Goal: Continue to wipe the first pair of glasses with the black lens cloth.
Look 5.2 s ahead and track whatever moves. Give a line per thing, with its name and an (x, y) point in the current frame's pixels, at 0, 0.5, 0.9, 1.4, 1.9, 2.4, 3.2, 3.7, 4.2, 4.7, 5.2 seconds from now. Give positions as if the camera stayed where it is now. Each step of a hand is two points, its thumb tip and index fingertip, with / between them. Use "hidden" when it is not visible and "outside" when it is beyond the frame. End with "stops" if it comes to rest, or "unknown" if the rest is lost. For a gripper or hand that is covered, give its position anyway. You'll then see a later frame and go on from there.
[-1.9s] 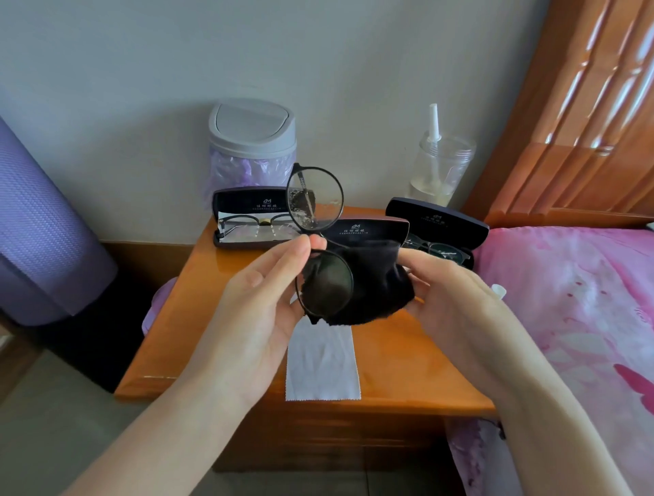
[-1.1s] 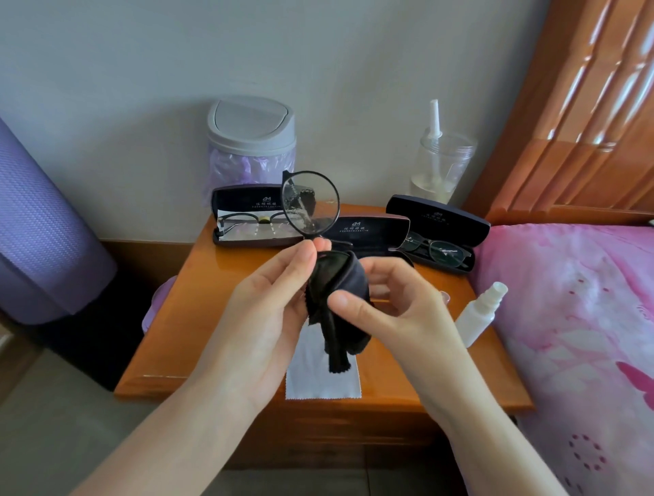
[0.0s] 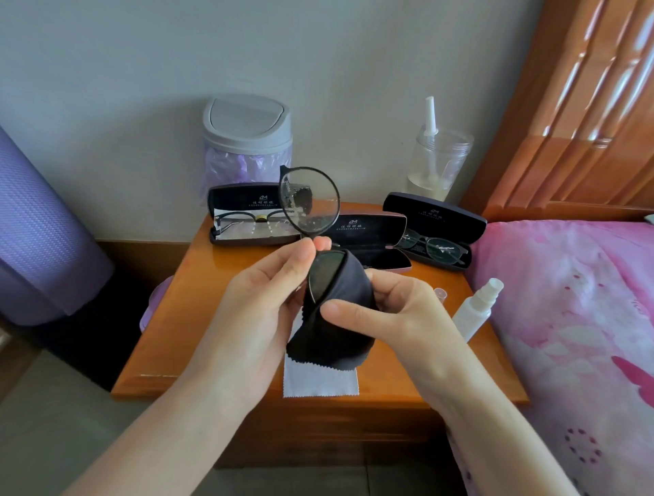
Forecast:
round black-framed glasses: (321, 245) (326, 255) (313, 239) (322, 246) (333, 258) (358, 288) (355, 292) (366, 313) (359, 300) (364, 287) (363, 287)
black lens cloth: (333, 312) (344, 304) (332, 308) (335, 320) (390, 267) (378, 288) (370, 309) (374, 301) (373, 306) (377, 297) (375, 288)
left hand: (312, 251)/(339, 246) (321, 258)/(352, 254) (298, 241)/(332, 246) (304, 246)/(339, 246) (324, 252)/(353, 256) (358, 293)/(376, 291) (364, 292)/(374, 300) (354, 303)/(366, 296) (353, 305)/(376, 307) (345, 260)/(355, 238) (366, 304)/(371, 284)
right hand: (326, 310)/(316, 292) (361, 260)/(324, 271) (325, 312)/(315, 292) (341, 302)/(322, 284) (408, 262)/(390, 244) (360, 288)/(356, 259) (360, 276)/(351, 254) (387, 254)/(370, 246) (350, 282)/(353, 261) (376, 270)/(367, 251) (370, 263)/(358, 257)

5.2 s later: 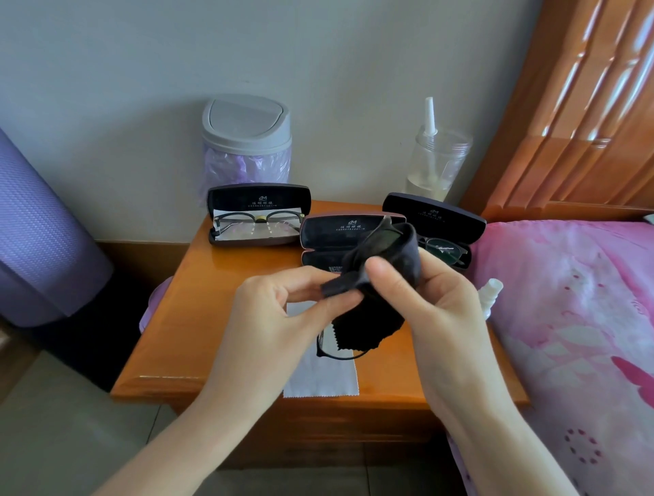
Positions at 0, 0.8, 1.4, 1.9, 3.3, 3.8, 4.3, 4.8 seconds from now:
round black-framed glasses: (363, 287) (391, 281) (366, 279) (377, 303) (355, 274) (365, 287) (358, 290) (366, 295)
black lens cloth: (374, 288) (413, 274) (382, 284) (395, 283) (377, 288) (377, 285) (375, 294) (386, 283)
left hand: (365, 305)/(370, 285) (364, 293)/(368, 284) (365, 291)/(381, 286) (372, 305)/(386, 302) (344, 279)/(364, 272) (368, 295)/(382, 294) (355, 299)/(370, 290) (364, 298)/(375, 294)
right hand: (370, 263)/(358, 258) (450, 225)/(402, 246) (373, 273)/(363, 255) (404, 236)/(383, 242) (388, 266)/(371, 250) (374, 250)/(361, 237) (364, 279)/(353, 264) (402, 238)/(381, 242)

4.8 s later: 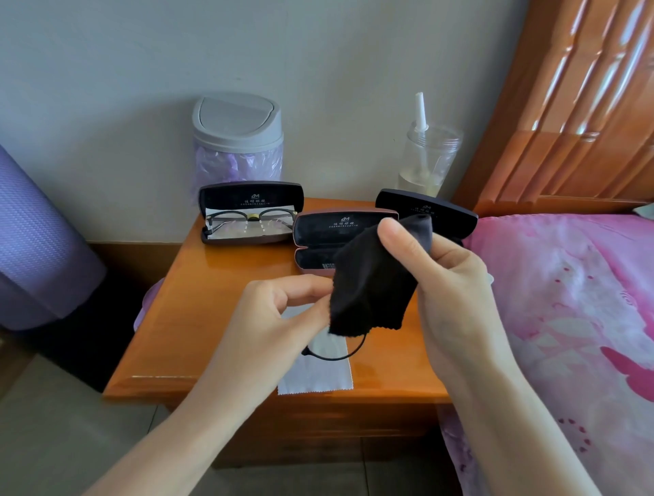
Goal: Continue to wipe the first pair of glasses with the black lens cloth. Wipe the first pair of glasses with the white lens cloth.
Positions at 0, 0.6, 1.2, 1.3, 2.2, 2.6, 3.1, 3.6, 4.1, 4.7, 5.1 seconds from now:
round black-framed glasses: (356, 290) (308, 249) (272, 228) (270, 227) (302, 250) (318, 254) (324, 256) (312, 255) (317, 252) (300, 244) (300, 248)
black lens cloth: (375, 278) (389, 301) (392, 322) (392, 322) (392, 322) (392, 322) (392, 322) (392, 322) (392, 322) (392, 322) hidden
white lens cloth: (317, 356) (317, 356) (317, 356) (317, 356) (324, 279) (321, 303) (323, 304) (315, 307) (322, 302) (332, 289) (313, 315)
left hand: (354, 293)/(364, 289) (300, 242)/(318, 245) (264, 226)/(283, 223) (261, 225)/(281, 221) (293, 253)/(318, 244) (308, 264)/(333, 259) (312, 268)/(342, 259) (298, 264)/(332, 253) (296, 254)/(329, 251) (291, 247)/(322, 246) (282, 249)/(318, 249)
right hand: (391, 233)/(371, 238) (387, 253)/(386, 284) (292, 363)/(285, 321) (287, 367)/(279, 329) (350, 254)/(322, 270) (309, 297)/(305, 281) (325, 279)/(303, 276) (315, 284)/(297, 277) (301, 295)/(295, 293) (340, 269)/(311, 279) (301, 296)/(287, 288)

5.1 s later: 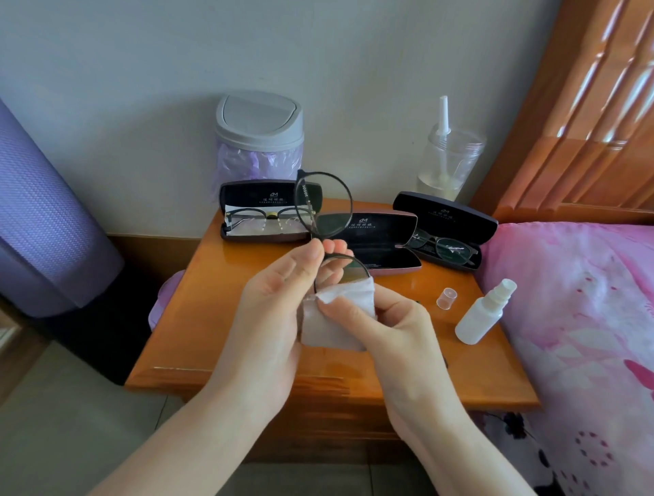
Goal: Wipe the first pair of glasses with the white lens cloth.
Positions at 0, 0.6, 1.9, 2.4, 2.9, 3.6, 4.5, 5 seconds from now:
round black-framed glasses: (331, 248) (336, 249) (323, 238) (334, 248) (335, 250) (352, 258) (319, 233) (357, 261)
white lens cloth: (339, 314) (348, 304) (363, 294) (338, 314) (347, 309) (356, 304) (358, 299) (354, 306)
left hand: (315, 248)/(353, 248) (331, 246)/(374, 244) (312, 235)/(339, 234) (323, 253)/(365, 254) (327, 249)/(368, 246) (341, 259)/(372, 261) (305, 236)/(334, 234) unknown
right hand: (329, 295)/(313, 286) (323, 289)/(320, 291) (362, 280)/(339, 287) (332, 298)/(313, 290) (327, 303)/(318, 305) (330, 294)/(328, 288) (344, 288)/(331, 304) (334, 277)/(329, 278)

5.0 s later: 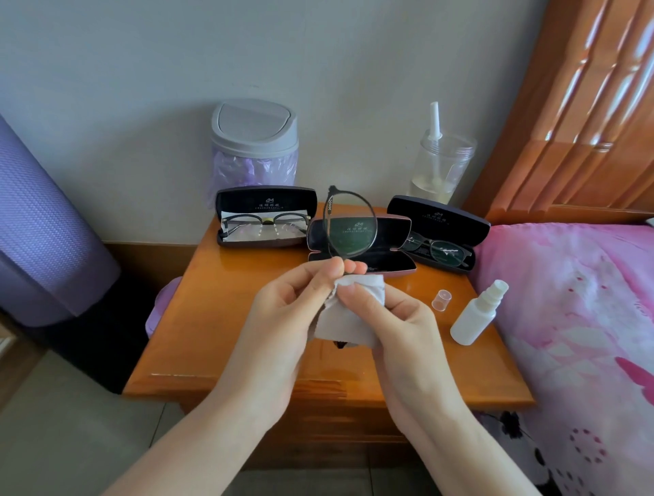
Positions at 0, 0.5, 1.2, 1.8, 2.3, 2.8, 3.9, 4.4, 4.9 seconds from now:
round black-framed glasses: (350, 265) (340, 254) (349, 265) (349, 260) (358, 260) (342, 256) (327, 242) (329, 246) (346, 262)
white lens cloth: (348, 309) (346, 305) (364, 293) (350, 308) (362, 302) (373, 290) (374, 296) (345, 315) (355, 309)
right hand: (328, 281)/(324, 282) (337, 291)/(319, 291) (361, 282)/(335, 288) (335, 291)/(328, 296) (342, 293)/(335, 289) (354, 270)/(345, 290) (363, 281)/(344, 289) (326, 303)/(317, 303) (336, 293)/(324, 294)

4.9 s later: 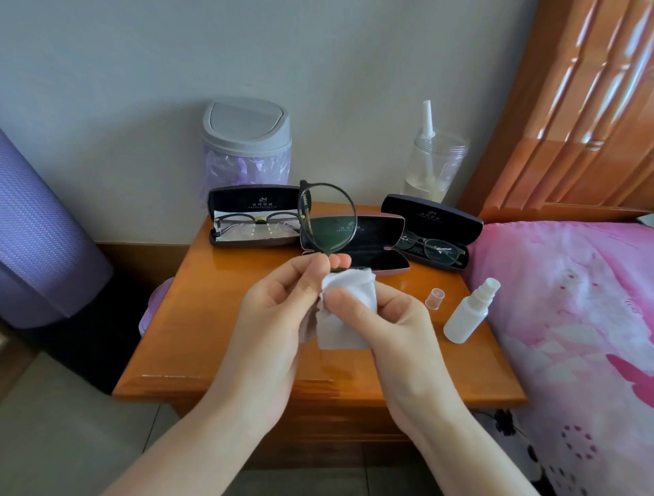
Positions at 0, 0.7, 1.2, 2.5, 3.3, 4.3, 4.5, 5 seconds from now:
round black-framed glasses: (335, 261) (318, 244) (344, 268) (313, 243) (359, 306) (370, 301) stops
white lens cloth: (345, 308) (368, 307) (350, 308) (360, 293) (371, 299) (390, 294) (397, 288) (394, 287)
left hand: (326, 265)/(364, 256) (298, 241)/(326, 233) (334, 273)/(360, 280) (297, 243)/(325, 243) (365, 305)/(388, 294) (375, 313)/(391, 298) (380, 314)/(392, 298) (374, 310)/(381, 289)
right hand: (326, 292)/(314, 294) (346, 312)/(363, 334) (334, 299)/(323, 293) (361, 285)/(340, 285) (358, 302)/(352, 274) (373, 285)/(375, 266) (392, 263)/(383, 257) (383, 264)/(381, 257)

